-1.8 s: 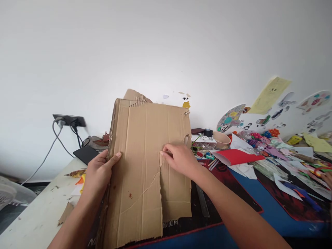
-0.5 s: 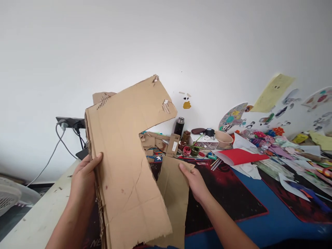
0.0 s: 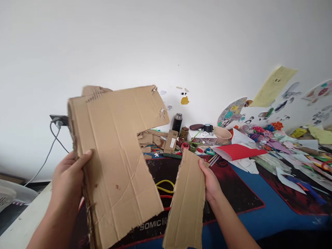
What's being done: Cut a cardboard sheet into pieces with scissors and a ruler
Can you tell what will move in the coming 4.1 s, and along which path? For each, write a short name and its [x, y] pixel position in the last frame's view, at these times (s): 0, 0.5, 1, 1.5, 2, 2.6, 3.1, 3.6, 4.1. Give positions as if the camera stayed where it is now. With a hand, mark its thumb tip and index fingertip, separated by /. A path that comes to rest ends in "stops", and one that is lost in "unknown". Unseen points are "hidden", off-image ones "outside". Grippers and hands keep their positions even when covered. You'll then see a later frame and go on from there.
large L-shaped cardboard sheet: [114, 156] [153, 136] [163, 139] [159, 138] [158, 137] [198, 141] [230, 146] [229, 154] [222, 157]
rectangular cardboard piece: [187, 201] [155, 201] [146, 193] [139, 186] [138, 168] [141, 143] [145, 155] [144, 161] [140, 163]
left hand: [95, 151]/[93, 148] [139, 159]/[135, 146] [148, 170]/[140, 149] [140, 162]/[133, 157] [131, 153]/[125, 148] [134, 145]/[129, 139] [138, 150]/[135, 146] [135, 155]/[134, 154] [133, 156]/[130, 154]
right hand: [198, 159]/[192, 160] [171, 158]/[166, 162] [166, 151]/[159, 161] [170, 157]/[162, 167] [175, 173]/[167, 178] [214, 164]/[208, 168] [239, 159]/[233, 160] [238, 164]/[233, 166] [228, 168]/[231, 179]

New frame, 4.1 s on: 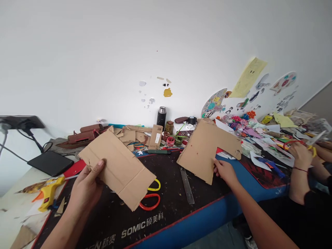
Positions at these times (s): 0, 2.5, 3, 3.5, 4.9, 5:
rectangular cardboard piece: [117, 166] [129, 159] [129, 158] [129, 159] [106, 156] [108, 157]
scissors with red and yellow handles: [147, 196] [147, 196] [147, 196] [147, 196] [141, 188] [142, 183]
right hand: [211, 157]/[213, 167] [137, 149]/[142, 158] [137, 149]/[142, 158] [139, 149]/[141, 158] [143, 194]/[140, 187] [141, 188]/[142, 184]

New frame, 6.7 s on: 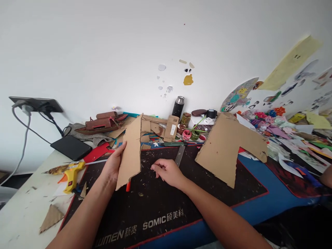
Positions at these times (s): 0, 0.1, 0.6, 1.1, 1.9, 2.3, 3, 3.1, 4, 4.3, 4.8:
rectangular cardboard piece: [131, 154] [132, 151] [131, 148] [130, 146] [141, 156] [142, 158] [143, 161] [143, 160] [147, 163] stops
scissors with red and yellow handles: [128, 186] [132, 182] [138, 175] [156, 152] [163, 149] stops
left hand: [128, 145]/[135, 145] [127, 145]/[135, 144] [123, 143]/[130, 142] [124, 138]/[123, 141] [138, 145]/[135, 150] [139, 147]/[136, 151] [142, 148]/[138, 154] [141, 148]/[137, 153] [145, 151]/[142, 154] stops
right hand: [152, 165]/[153, 170] [149, 160]/[150, 165] [131, 163]/[130, 163] [151, 145]/[147, 151] [158, 141]/[158, 151] [158, 140]/[159, 150] [158, 140]/[160, 150] stops

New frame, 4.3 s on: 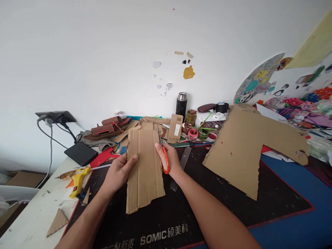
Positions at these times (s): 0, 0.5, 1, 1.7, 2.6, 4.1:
rectangular cardboard piece: [144, 169] [144, 170] [138, 158] [135, 165] [132, 152] [96, 148]
scissors with red and yellow handles: [163, 154] [164, 154] [164, 154] [157, 160] [163, 154] [150, 169]
left hand: [141, 155]/[139, 160] [141, 155]/[140, 160] [126, 148]/[131, 149] [110, 143]/[116, 150] [131, 154]/[130, 162] [123, 147]/[125, 146]
right hand: [155, 143]/[162, 154] [155, 143]/[161, 155] [157, 141]/[155, 150] [143, 159]/[150, 163] [154, 145]/[156, 153] [139, 161]/[138, 165]

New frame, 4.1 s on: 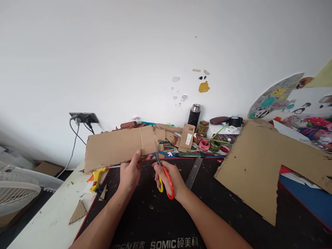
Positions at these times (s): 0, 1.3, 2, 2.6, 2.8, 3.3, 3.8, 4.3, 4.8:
rectangular cardboard piece: [120, 148] [119, 151] [115, 151] [115, 153] [116, 154] [117, 154] stops
right hand: [155, 165]/[151, 169] [154, 164]/[156, 173] [152, 167]/[152, 171] [152, 167]/[153, 171] [153, 166]/[155, 175] [155, 166]/[158, 176] [151, 168]/[154, 174] [155, 164]/[156, 174] [155, 164]/[158, 176]

